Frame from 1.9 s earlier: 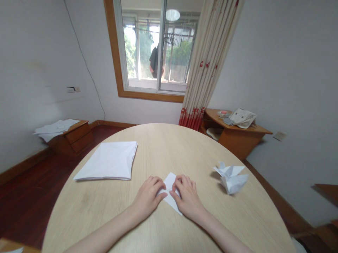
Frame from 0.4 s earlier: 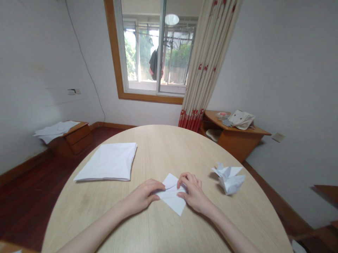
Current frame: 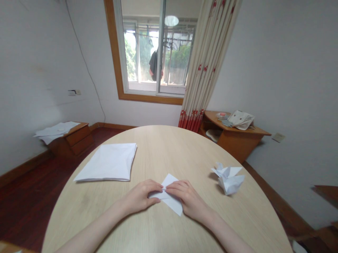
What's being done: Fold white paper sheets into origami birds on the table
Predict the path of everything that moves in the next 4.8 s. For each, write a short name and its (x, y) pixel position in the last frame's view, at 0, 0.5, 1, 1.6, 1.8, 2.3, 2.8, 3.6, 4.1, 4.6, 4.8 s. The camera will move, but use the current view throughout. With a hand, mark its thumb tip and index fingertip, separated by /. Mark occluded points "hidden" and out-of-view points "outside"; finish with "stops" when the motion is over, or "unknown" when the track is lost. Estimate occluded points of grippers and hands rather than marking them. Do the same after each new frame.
white folded paper sheet: (170, 194) (167, 192) (169, 190) (170, 183) (170, 183) (166, 186) (165, 184) (166, 203) stops
left hand: (160, 200)/(164, 194) (155, 198)/(162, 198) (157, 191)/(161, 191) (160, 195)/(152, 167) (160, 191)/(148, 164) (161, 190)/(164, 188) (161, 184)/(163, 185) (162, 185)/(158, 191) (159, 194)/(158, 190) (159, 191)/(160, 185) (159, 191)/(164, 186)
right hand: (177, 196)/(164, 193) (171, 202)/(162, 196) (169, 203)/(164, 193) (176, 191)/(166, 188) (177, 190)/(168, 186) (177, 191)/(168, 186) (179, 188)/(173, 186) (173, 189)/(174, 196) (171, 192)/(172, 197) (174, 190)/(173, 187) (173, 191)/(168, 185)

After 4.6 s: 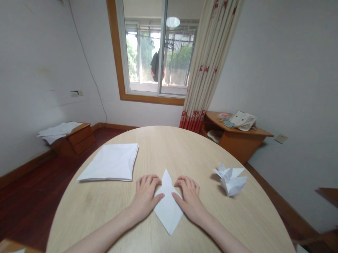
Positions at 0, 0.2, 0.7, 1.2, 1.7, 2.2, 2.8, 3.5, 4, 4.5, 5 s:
white folded paper sheet: (168, 203) (168, 203) (168, 203) (167, 200) (167, 200) (168, 200) (168, 200) (169, 198) stops
left hand: (161, 192)/(162, 186) (161, 192)/(166, 186) (161, 197)/(168, 186) (161, 195)/(167, 185) (163, 196)/(168, 194) (167, 224)/(168, 192) (168, 208)/(169, 194) (169, 212)/(168, 181) (171, 216)/(168, 177) (173, 217)/(170, 189) (172, 218)/(168, 186)
right hand: (176, 191)/(175, 187) (175, 191)/(170, 186) (172, 200)/(166, 185) (171, 197)/(166, 183) (171, 196)/(166, 188) (171, 223)/(167, 188) (172, 214)/(167, 190) (180, 203)/(171, 195) (181, 185)/(177, 183) (183, 183)/(183, 177) (183, 184)/(178, 182)

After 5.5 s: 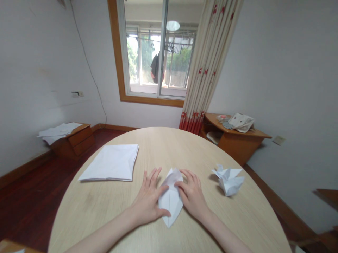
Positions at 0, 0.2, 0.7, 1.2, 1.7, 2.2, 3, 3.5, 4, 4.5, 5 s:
white folded paper sheet: (171, 197) (171, 198) (171, 197) (170, 196) (171, 196) (170, 194) (171, 192) (171, 193) (170, 192) (171, 188) (172, 189)
left hand: (170, 217)/(169, 189) (171, 217)/(170, 191) (170, 217)/(168, 191) (171, 214)/(163, 190) (171, 213)/(164, 187) (166, 211)/(167, 189) (163, 198)/(163, 197) (166, 201)/(163, 196) (162, 198)/(162, 192) (159, 189)/(167, 189) (164, 199)/(170, 195)
right hand: (181, 186)/(175, 186) (178, 190)/(174, 190) (182, 194)/(175, 195) (181, 193)/(179, 195) (185, 191)/(180, 193) (186, 192)/(173, 190) (175, 196)/(180, 198) (173, 196)/(175, 197) (175, 193)/(175, 195) (184, 188)/(177, 187) (182, 188)/(177, 188)

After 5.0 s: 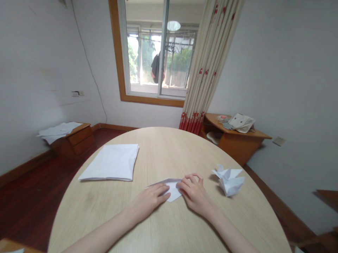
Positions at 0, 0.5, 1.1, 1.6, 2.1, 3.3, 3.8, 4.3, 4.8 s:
left hand: (164, 199)/(171, 195) (162, 198)/(171, 196) (162, 194)/(168, 190) (164, 196)/(168, 182) (164, 196)/(166, 181) (163, 195)/(162, 177) (163, 197)/(168, 194) (165, 201)/(164, 198) (166, 197)/(164, 197)
right hand: (182, 188)/(177, 188) (184, 187)/(177, 174) (176, 193)/(167, 182) (172, 194)/(167, 181) (172, 194)/(168, 180) (171, 195)/(167, 180) (172, 194)/(170, 177) (171, 200)/(169, 178) (171, 197)/(167, 179)

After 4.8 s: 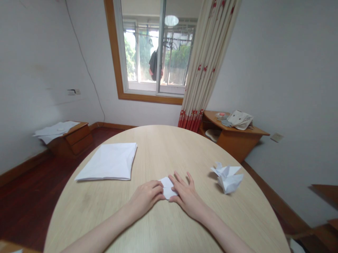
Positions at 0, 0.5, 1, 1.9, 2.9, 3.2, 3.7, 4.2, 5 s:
left hand: (164, 196)/(163, 196) (164, 191)/(163, 194) (161, 192)/(162, 193) (161, 191)/(162, 190) (156, 190)/(169, 187) (157, 192)/(167, 187) (166, 195)/(166, 187) (166, 195)/(163, 187) (161, 191)/(162, 190)
right hand: (169, 195)/(166, 178) (171, 190)/(173, 191) (172, 188)/(171, 190) (174, 188)/(173, 187) (177, 189)/(169, 181) (174, 193)/(168, 185) (174, 192)/(168, 196) (173, 194)/(168, 199) (174, 199)/(169, 205)

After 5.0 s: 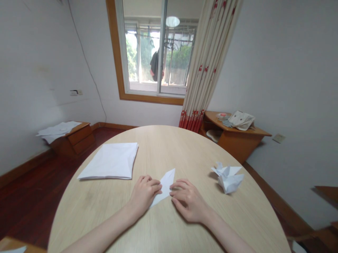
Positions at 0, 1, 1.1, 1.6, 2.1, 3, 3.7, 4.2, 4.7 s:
white folded paper sheet: (165, 188) (167, 192) (167, 191) (167, 193) (167, 192) (168, 193) (166, 193) (166, 194) (166, 196)
left hand: (162, 190)/(162, 190) (163, 193)/(168, 193) (166, 195)/(168, 194) (164, 195)/(167, 193) (166, 196)/(167, 192) (163, 197)/(168, 194) (164, 197)/(168, 196) (163, 195)/(167, 197) (162, 189)/(164, 190)
right hand: (174, 198)/(169, 204) (171, 196)/(168, 199) (171, 196)/(168, 199) (172, 195)/(169, 196) (172, 194)/(170, 193) (175, 195)/(170, 193) (172, 199)/(166, 199) (172, 196)/(166, 199) (172, 191)/(168, 194)

